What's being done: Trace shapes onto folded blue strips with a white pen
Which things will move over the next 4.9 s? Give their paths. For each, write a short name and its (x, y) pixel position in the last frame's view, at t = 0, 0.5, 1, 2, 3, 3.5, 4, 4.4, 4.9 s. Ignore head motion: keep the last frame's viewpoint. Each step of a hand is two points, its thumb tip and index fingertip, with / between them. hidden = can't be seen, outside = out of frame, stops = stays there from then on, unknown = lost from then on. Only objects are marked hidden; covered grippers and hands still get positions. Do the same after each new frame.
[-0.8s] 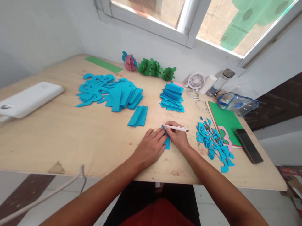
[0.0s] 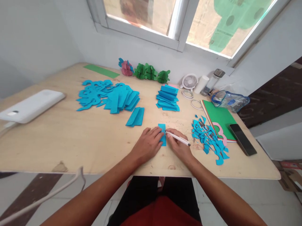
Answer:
white pen: (178, 138) (175, 144) (174, 145) (174, 145) (174, 130) stops
left hand: (161, 141)/(164, 136) (159, 142)/(165, 133) (158, 139)/(162, 131) (156, 142)/(159, 129) (156, 143)/(159, 131) stops
right hand: (168, 135)/(165, 132) (168, 138)/(163, 133) (167, 138)/(162, 134) (167, 137)/(162, 133) (162, 128)/(162, 130) stops

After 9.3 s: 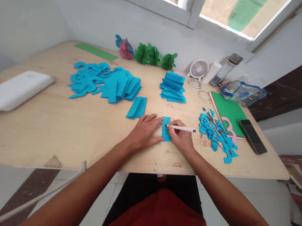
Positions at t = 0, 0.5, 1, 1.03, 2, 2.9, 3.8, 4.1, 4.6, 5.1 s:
white pen: (182, 128) (182, 128) (182, 128) (182, 128) (182, 127) (185, 135) (181, 134) (181, 135) stops
left hand: (161, 137)/(164, 122) (161, 138)/(163, 123) (162, 138)/(163, 123) (162, 138)/(163, 123) (161, 138)/(164, 123) (162, 138)/(162, 131) stops
right hand: (169, 127)/(169, 128) (169, 127)/(169, 129) (169, 128)/(169, 129) (169, 128)/(169, 129) (168, 126)/(167, 128) (170, 133)/(169, 135) (167, 132)/(166, 133) (168, 133)/(166, 133) (169, 134)/(168, 135) (171, 134)/(169, 135)

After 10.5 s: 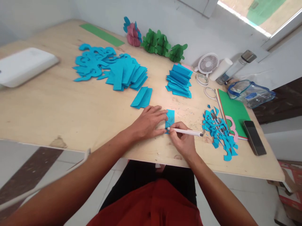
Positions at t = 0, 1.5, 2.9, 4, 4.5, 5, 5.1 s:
blue cut-out paper template: (168, 122) (172, 123) (183, 126) (181, 126) (181, 126) (177, 126) (178, 126)
left hand: (165, 130)/(165, 123) (166, 124)/(165, 124) (167, 119)/(167, 112) unknown
right hand: (171, 130)/(170, 132) (179, 125)/(175, 119) (186, 124)/(186, 120) (185, 125)/(184, 121) (184, 125)/(183, 120) (181, 126)/(180, 121) (181, 125)/(180, 121)

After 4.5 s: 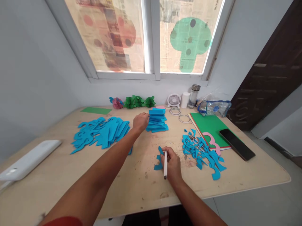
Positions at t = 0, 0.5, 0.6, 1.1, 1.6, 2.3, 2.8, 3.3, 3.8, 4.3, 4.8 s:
white pen: (166, 164) (164, 167) (164, 167) (169, 163) (168, 162) (168, 160) (167, 160) (167, 161) (174, 158) (168, 149) (166, 149)
blue cut-out paper template: (160, 159) (158, 160) (158, 159) (161, 157) (161, 157) (162, 158) (162, 158) (161, 158) (163, 155) (159, 148) (158, 148)
folded blue paper strip: (157, 112) (157, 111) (157, 110) (154, 144) (154, 147) (154, 147) (155, 149) (153, 149) (151, 150) (152, 149) (153, 148)
left hand: (148, 119)/(149, 119) (152, 113)/(150, 110) (151, 113)/(149, 113) (148, 149)/(147, 151) (151, 152)/(151, 148) (151, 153)/(150, 152) (149, 152)/(150, 154) unknown
right hand: (162, 156)/(161, 152) (161, 158)/(158, 154) (161, 157)/(158, 154) (164, 154)/(163, 151) (164, 155)/(164, 151) (164, 155)/(164, 151) (164, 155)/(164, 150) (164, 155)/(163, 151) (164, 152)/(166, 149) (160, 144)/(162, 141) (159, 144)/(161, 141)

